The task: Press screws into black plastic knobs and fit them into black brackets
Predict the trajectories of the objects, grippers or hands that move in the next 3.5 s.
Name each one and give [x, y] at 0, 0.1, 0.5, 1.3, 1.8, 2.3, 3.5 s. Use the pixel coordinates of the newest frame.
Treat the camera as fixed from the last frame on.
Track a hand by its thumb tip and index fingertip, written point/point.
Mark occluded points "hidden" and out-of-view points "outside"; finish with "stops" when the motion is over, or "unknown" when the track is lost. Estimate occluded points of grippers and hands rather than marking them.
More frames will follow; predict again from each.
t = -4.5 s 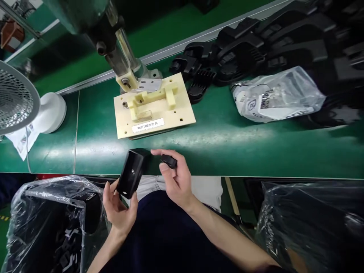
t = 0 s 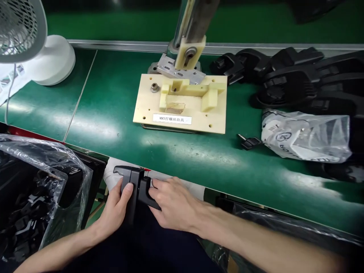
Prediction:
black rectangular plastic housing: [130, 190] [129, 185] [134, 191] [131, 184] [130, 191] [126, 181] [329, 77]
black ribbed plastic bracket: [149, 193] [149, 194] [152, 187] [155, 185] [145, 192] [146, 193] [276, 82]
left hand: [132, 179]/[134, 176] [130, 181]/[130, 173] [136, 184]/[133, 177] [130, 176]/[136, 173] [130, 181]/[134, 178] [129, 183]/[131, 182] [114, 101]/[112, 98]
right hand: [153, 196]/[157, 197] [147, 197]/[151, 198] [159, 191]/[160, 195] [159, 186]/[160, 191] [153, 193]/[158, 201] [147, 195]/[156, 199] [363, 67]/[329, 102]

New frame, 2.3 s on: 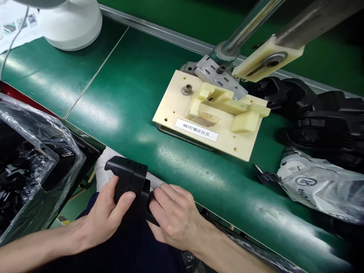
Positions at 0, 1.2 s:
black rectangular plastic housing: [127, 184] outside
black ribbed plastic bracket: [148, 203] [361, 128]
left hand: [132, 189]/[132, 186] [134, 90]/[131, 86]
right hand: [149, 206]/[158, 213] outside

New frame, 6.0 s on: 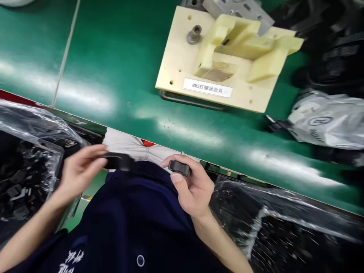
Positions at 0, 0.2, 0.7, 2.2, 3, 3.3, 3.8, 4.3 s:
black plastic knob with screw: [180, 168] [181, 172] [192, 176] [246, 64] [223, 57] stops
black ribbed plastic bracket: [118, 162] [158, 178] [157, 177] [270, 60] [247, 56] stops
small metal screw: hidden hidden hidden hidden hidden hidden outside [192, 170]
left hand: [118, 158]/[115, 150] [158, 165]/[152, 157] [163, 171]/[162, 157] [164, 181]/[174, 173] [144, 141]/[151, 133] [155, 119]/[162, 115] [157, 114]/[165, 112] [188, 165]/[186, 160]
right hand: [171, 172]/[171, 157] [177, 174]/[180, 160] [195, 181]/[185, 168] [239, 75]/[271, 39] [330, 128]/[326, 130] [341, 124]/[328, 123] outside [197, 171]/[195, 169]

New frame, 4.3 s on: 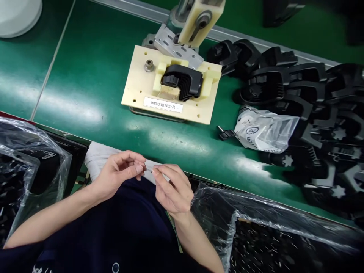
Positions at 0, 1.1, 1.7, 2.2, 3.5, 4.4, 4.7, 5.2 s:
small metal screw: [149, 170] [145, 170] [141, 170] [201, 110] hidden hidden hidden hidden
left hand: [145, 166]/[145, 162] [146, 166]/[143, 154] [139, 168]/[146, 157] [137, 119]/[146, 108] [194, 32]/outside [205, 26]/outside [204, 27]/outside [205, 27]/outside
right hand: [156, 172]/[149, 168] [149, 171]/[146, 169] [144, 168]/[142, 172] [199, 109]/[194, 113] [205, 34]/[188, 51] [199, 34]/[184, 44] [196, 35]/[179, 53] [202, 32]/[185, 46]

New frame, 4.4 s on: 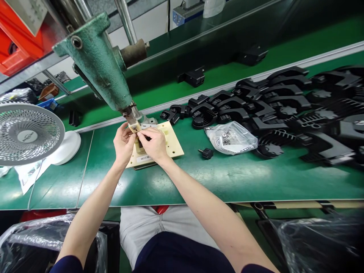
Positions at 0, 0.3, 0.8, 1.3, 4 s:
left hand: [137, 131]/[129, 122] [137, 131]/[129, 121] [138, 130]/[129, 121] [136, 130]/[127, 119] [114, 147]/[110, 143]
right hand: [139, 131]/[136, 136] [138, 131]/[137, 138] [140, 130]/[139, 134] [140, 129]/[141, 134] [165, 121]/[159, 100]

